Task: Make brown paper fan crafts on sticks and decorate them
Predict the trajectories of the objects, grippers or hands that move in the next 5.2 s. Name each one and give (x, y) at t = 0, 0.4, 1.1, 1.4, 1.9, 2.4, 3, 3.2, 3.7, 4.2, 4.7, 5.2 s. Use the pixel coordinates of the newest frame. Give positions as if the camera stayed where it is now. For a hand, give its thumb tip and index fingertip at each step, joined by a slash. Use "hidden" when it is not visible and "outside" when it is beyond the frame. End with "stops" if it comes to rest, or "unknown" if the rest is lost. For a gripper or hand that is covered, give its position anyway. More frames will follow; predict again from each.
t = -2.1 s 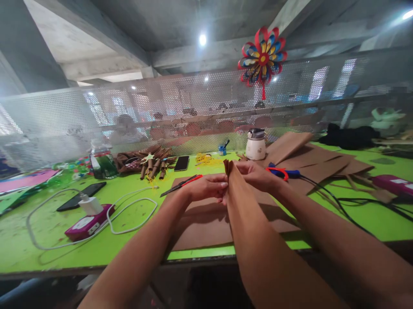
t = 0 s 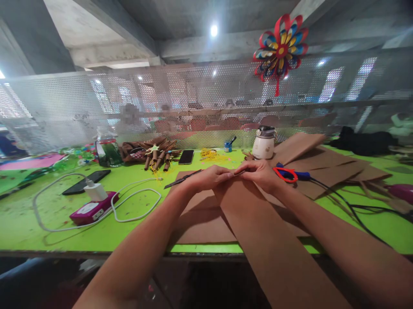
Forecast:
long brown paper strip with pleated end: (259, 233) (261, 232) (263, 232) (263, 232) (261, 232) (256, 232) (258, 230) (254, 230) (241, 230) (237, 234) (241, 235) (235, 238)
left hand: (236, 176)/(236, 184) (235, 175)/(229, 183) (233, 177)/(235, 184) (235, 177)/(235, 183) (233, 176)/(227, 184) (234, 174)/(233, 179) (230, 170)/(236, 168) (232, 170)/(234, 174) (234, 173)/(233, 180) (232, 177)/(225, 186) (229, 178)/(230, 184) (234, 183)/(228, 188)
right hand: (238, 176)/(236, 174) (243, 178)/(235, 169) (239, 172)/(240, 177) (241, 170)/(241, 175) (240, 171)/(239, 174) (241, 172)/(238, 174) (243, 167)/(239, 168) (243, 167)/(239, 168) (240, 173)/(237, 174) (238, 176)/(237, 182) (237, 179)/(234, 183) (235, 182)/(241, 189)

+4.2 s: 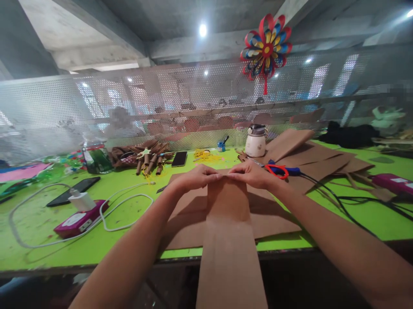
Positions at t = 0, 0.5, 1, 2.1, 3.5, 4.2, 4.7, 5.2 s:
long brown paper strip with pleated end: (230, 235) (234, 237) (228, 240) (226, 238) (226, 229) (232, 245) (236, 247) (233, 245)
left hand: (223, 178)/(217, 187) (221, 179)/(221, 185) (225, 184)/(220, 190) (215, 181)/(207, 186) (222, 189)/(215, 194) (218, 189)/(220, 192) (224, 188)/(224, 193) (227, 187)/(228, 191)
right hand: (228, 177)/(229, 183) (228, 180)/(226, 184) (226, 183)/(232, 189) (232, 178)/(228, 181) (223, 186)/(224, 188) (225, 189)/(224, 191) (228, 188)/(223, 191) (228, 183)/(226, 185)

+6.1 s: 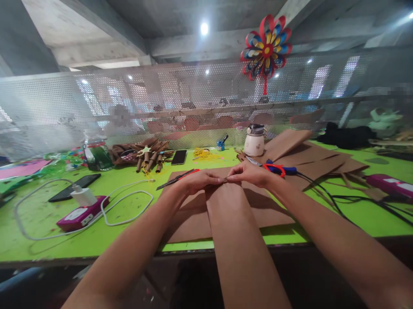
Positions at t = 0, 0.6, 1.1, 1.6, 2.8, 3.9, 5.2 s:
long brown paper strip with pleated end: (237, 239) (238, 236) (237, 236) (237, 240) (233, 231) (215, 231) (226, 232)
left hand: (225, 183)/(226, 186) (222, 179)/(218, 185) (223, 180)/(218, 186) (221, 186)/(216, 190) (213, 181)/(209, 185) unknown
right hand: (229, 181)/(230, 183) (228, 176)/(230, 182) (231, 177)/(230, 181) (228, 182)/(232, 189) (238, 164)/(229, 170) (226, 177)/(224, 181) (230, 174)/(226, 170)

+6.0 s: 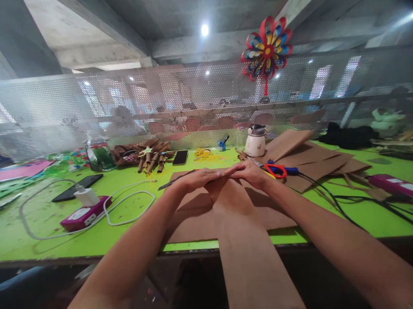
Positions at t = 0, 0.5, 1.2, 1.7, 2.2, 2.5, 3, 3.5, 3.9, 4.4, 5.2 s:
long brown paper strip with pleated end: (244, 233) (242, 233) (237, 235) (243, 234) (242, 233) (242, 234) (232, 232) (238, 231) (235, 228) (227, 229) (222, 233)
left hand: (223, 174)/(230, 176) (226, 178)/(231, 180) (226, 178)/(225, 184) (224, 177)/(222, 183) (220, 177)/(213, 186) (220, 178)/(213, 187) (218, 175)/(210, 182) (216, 175)/(213, 180) (224, 184)/(228, 184) (216, 167)/(222, 173) (217, 185)/(215, 186)
right hand: (230, 177)/(226, 173) (233, 178)/(225, 172) (228, 176)/(232, 181) (226, 175)/(227, 179) (230, 172)/(239, 180) (230, 173)/(236, 179) (233, 172)/(236, 178) (238, 163)/(234, 167) (232, 180)/(227, 178) (229, 181)/(228, 182) (226, 185)/(220, 186)

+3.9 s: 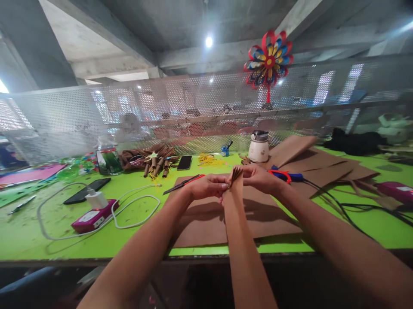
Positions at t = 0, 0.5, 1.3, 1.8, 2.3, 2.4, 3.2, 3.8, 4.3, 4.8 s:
long brown paper strip with pleated end: (240, 233) (232, 235) (227, 239) (219, 243) (228, 241) (232, 241) (233, 241) (232, 240) (238, 243) (241, 245)
left hand: (229, 189)/(233, 189) (221, 172)/(227, 178) (222, 190)/(219, 191) (225, 191)/(229, 193) unknown
right hand: (237, 186)/(232, 183) (234, 187)/(232, 187) (231, 190)/(225, 191) (227, 192)/(219, 192) (229, 188)/(222, 189) (229, 188)/(222, 188) (229, 189)/(222, 185) (230, 184)/(239, 192) (231, 187)/(241, 194) (233, 189)/(241, 197)

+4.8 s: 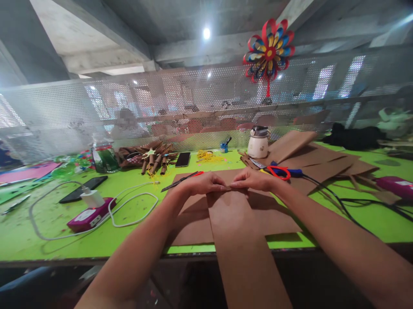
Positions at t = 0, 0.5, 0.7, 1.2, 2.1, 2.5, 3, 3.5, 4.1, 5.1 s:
long brown paper strip with pleated end: (240, 242) (240, 240) (240, 237) (240, 238) (231, 236) (239, 232) (242, 227) (243, 221) (245, 216) (242, 228)
left hand: (229, 191)/(223, 196) (225, 190)/(224, 193) (223, 189)/(220, 193) (226, 188)/(217, 193) (226, 185)/(223, 189) (225, 183)/(222, 187) (224, 181)/(220, 189) (220, 178)/(213, 186) (222, 174)/(217, 181) (229, 182)/(227, 182)
right hand: (232, 186)/(240, 194) (229, 186)/(240, 193) (230, 185)/(240, 192) (231, 184)/(242, 191) (233, 183)/(239, 189) (234, 176)/(237, 180) (236, 174)/(240, 178) (238, 168)/(241, 173) (244, 156)/(237, 160) (228, 183)/(229, 186)

